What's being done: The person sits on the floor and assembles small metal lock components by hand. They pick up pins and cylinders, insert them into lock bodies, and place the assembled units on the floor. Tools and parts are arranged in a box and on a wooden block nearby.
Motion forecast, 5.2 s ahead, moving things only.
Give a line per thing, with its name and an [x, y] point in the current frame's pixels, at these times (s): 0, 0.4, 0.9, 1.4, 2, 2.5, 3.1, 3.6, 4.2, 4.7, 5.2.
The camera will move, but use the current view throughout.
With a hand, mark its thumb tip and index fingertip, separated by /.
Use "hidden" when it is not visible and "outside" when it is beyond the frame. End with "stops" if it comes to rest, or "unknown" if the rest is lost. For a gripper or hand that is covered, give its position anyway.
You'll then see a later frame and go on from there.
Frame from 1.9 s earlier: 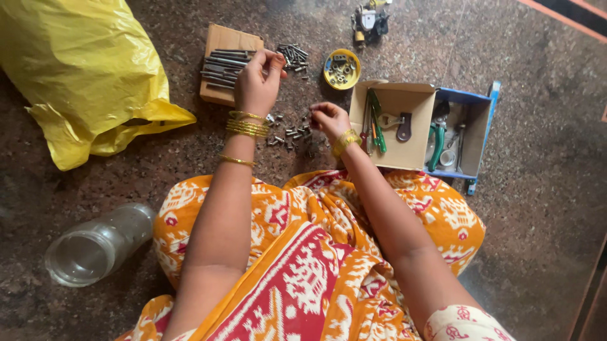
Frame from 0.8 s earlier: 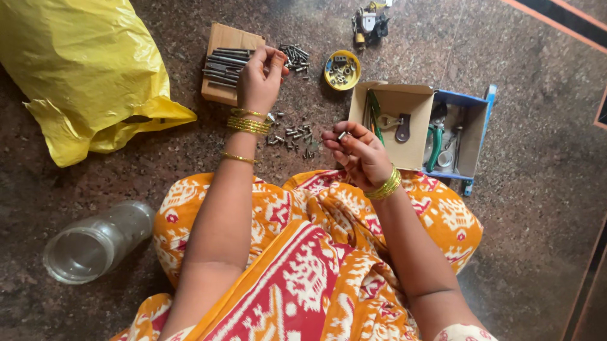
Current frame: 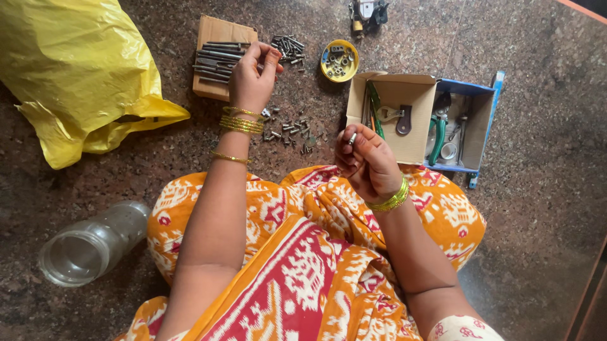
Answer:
short silver screw: [353, 138] [358, 149] [352, 147] [343, 149] [326, 121] [302, 62] hidden hidden hidden hidden hidden
right hand: [359, 138]/[351, 138] [363, 149]/[357, 145] [359, 145]/[353, 144] [348, 151]/[350, 146] [331, 120]/[325, 111] [310, 83]/[309, 59] [378, 242]/[362, 220] [378, 213]/[363, 204] [330, 143]/[327, 140] [329, 142]/[323, 128] [327, 144]/[315, 124]

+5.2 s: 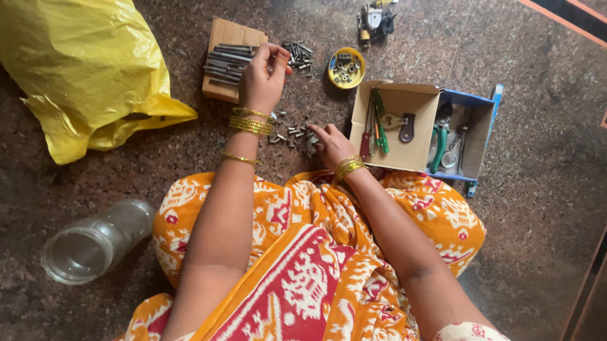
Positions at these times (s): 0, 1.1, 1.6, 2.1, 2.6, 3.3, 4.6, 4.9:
short silver screw: hidden hidden hidden [312, 142] [306, 69] hidden hidden hidden
small white metal fitting: [273, 116] [273, 116] [273, 116] [273, 116] [273, 116] [274, 117] hidden [349, 84]
right hand: [324, 147]/[313, 127] [314, 153]/[300, 134] [313, 140]/[311, 134] [303, 143]/[305, 134] [314, 74]/[313, 67] [284, 134]/[279, 123] [277, 107]/[272, 101] [345, 74]/[346, 70]

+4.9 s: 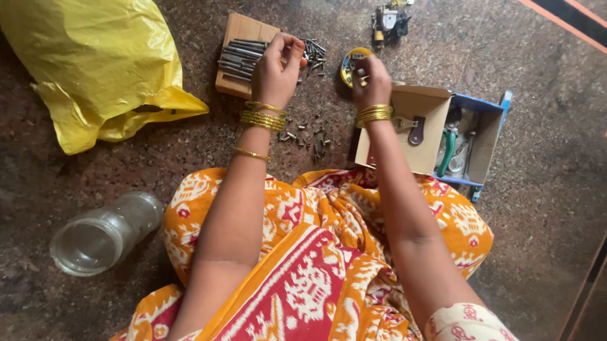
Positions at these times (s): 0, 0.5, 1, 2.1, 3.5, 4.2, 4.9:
small white metal fitting: [363, 81] [368, 75] [372, 69] [382, 46] hidden hidden hidden
left hand: [303, 41]/[298, 47] [306, 44]/[300, 49] [308, 47]/[303, 54] [311, 52]/[307, 59] [305, 48]/[299, 54] [306, 55]/[299, 63] [308, 55]/[302, 62]
right hand: [358, 71]/[359, 67] [369, 117]/[368, 111] [368, 72]/[373, 63] [383, 52]/[387, 45] [338, 138]/[335, 135] [323, 146]/[322, 135] [333, 142]/[335, 135]

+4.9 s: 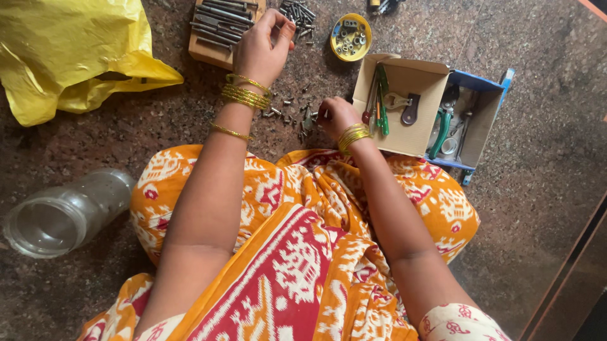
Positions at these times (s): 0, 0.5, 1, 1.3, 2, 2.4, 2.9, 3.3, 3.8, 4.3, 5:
small bolt with nut: hidden hidden hidden hidden hidden hidden hidden [319, 82] [325, 65] [330, 64] [334, 58]
left hand: [294, 22]/[287, 30] [290, 17]/[283, 25] [290, 15]/[284, 24] [291, 16]/[285, 21] [292, 16]/[285, 23] [293, 17]/[286, 24] [293, 17]/[287, 26] [299, 36]/[293, 33] [321, 64]/[325, 55] [327, 66]/[325, 58] [331, 59]/[328, 52]
right hand: [321, 121]/[324, 114] [322, 96]/[326, 94] [320, 54]/[314, 43] [304, 77]/[296, 59] [334, 103]/[326, 83] [327, 104]/[314, 82] [322, 94]/[313, 74] [318, 81]/[319, 76] [331, 69]/[329, 65] [336, 65]/[329, 69] [338, 64]/[337, 59]

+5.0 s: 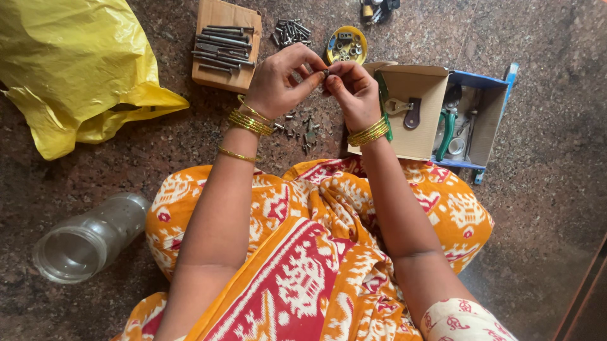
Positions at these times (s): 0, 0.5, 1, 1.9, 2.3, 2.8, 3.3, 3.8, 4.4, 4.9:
left hand: [322, 74]/[319, 68] [323, 77]/[322, 67] [322, 78]/[322, 68] [315, 71]/[316, 62] [285, 40]/[284, 27] [267, 28]/[264, 21] [265, 20]/[264, 13] [268, 22]/[267, 18] [269, 24]/[270, 16] [269, 30]/[268, 23]
right hand: [331, 77]/[331, 72] [333, 76]/[333, 71] [332, 77]/[333, 73] [333, 78]/[333, 73] [319, 89]/[321, 84] [296, 102]/[292, 91] [454, 147]/[479, 143] [482, 179]/[509, 179] [502, 165]/[531, 168] [322, 116]/[318, 113]

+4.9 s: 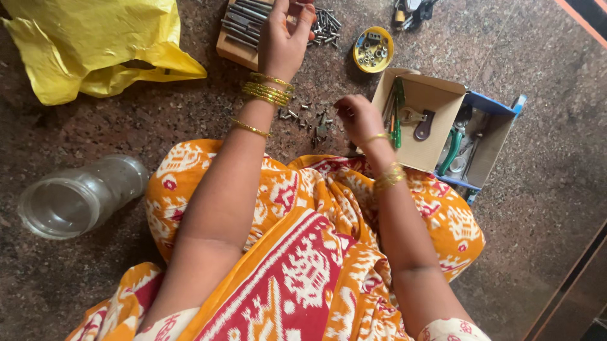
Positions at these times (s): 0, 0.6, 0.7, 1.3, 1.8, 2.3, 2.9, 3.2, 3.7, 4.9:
bunch of small loose screws: [311, 121] [294, 110] [296, 112] [311, 122] stops
left hand: [311, 10]/[310, 3] [314, 9]/[312, 2] [314, 9]/[312, 2] [313, 11]/[312, 7] [316, 10]/[314, 6] [318, 9]/[316, 4] [316, 11]/[313, 9] [316, 11]/[313, 10] [318, 12]/[314, 12] [315, 12]/[314, 17]
right hand: [339, 110]/[336, 107] [313, 120]/[294, 101] [301, 132]/[282, 108] [332, 133]/[319, 131] [331, 123]/[325, 120] [286, 122]/[280, 97] [344, 114]/[344, 107] [335, 114]/[330, 110] [323, 103]/[317, 90] [333, 144]/[327, 123]

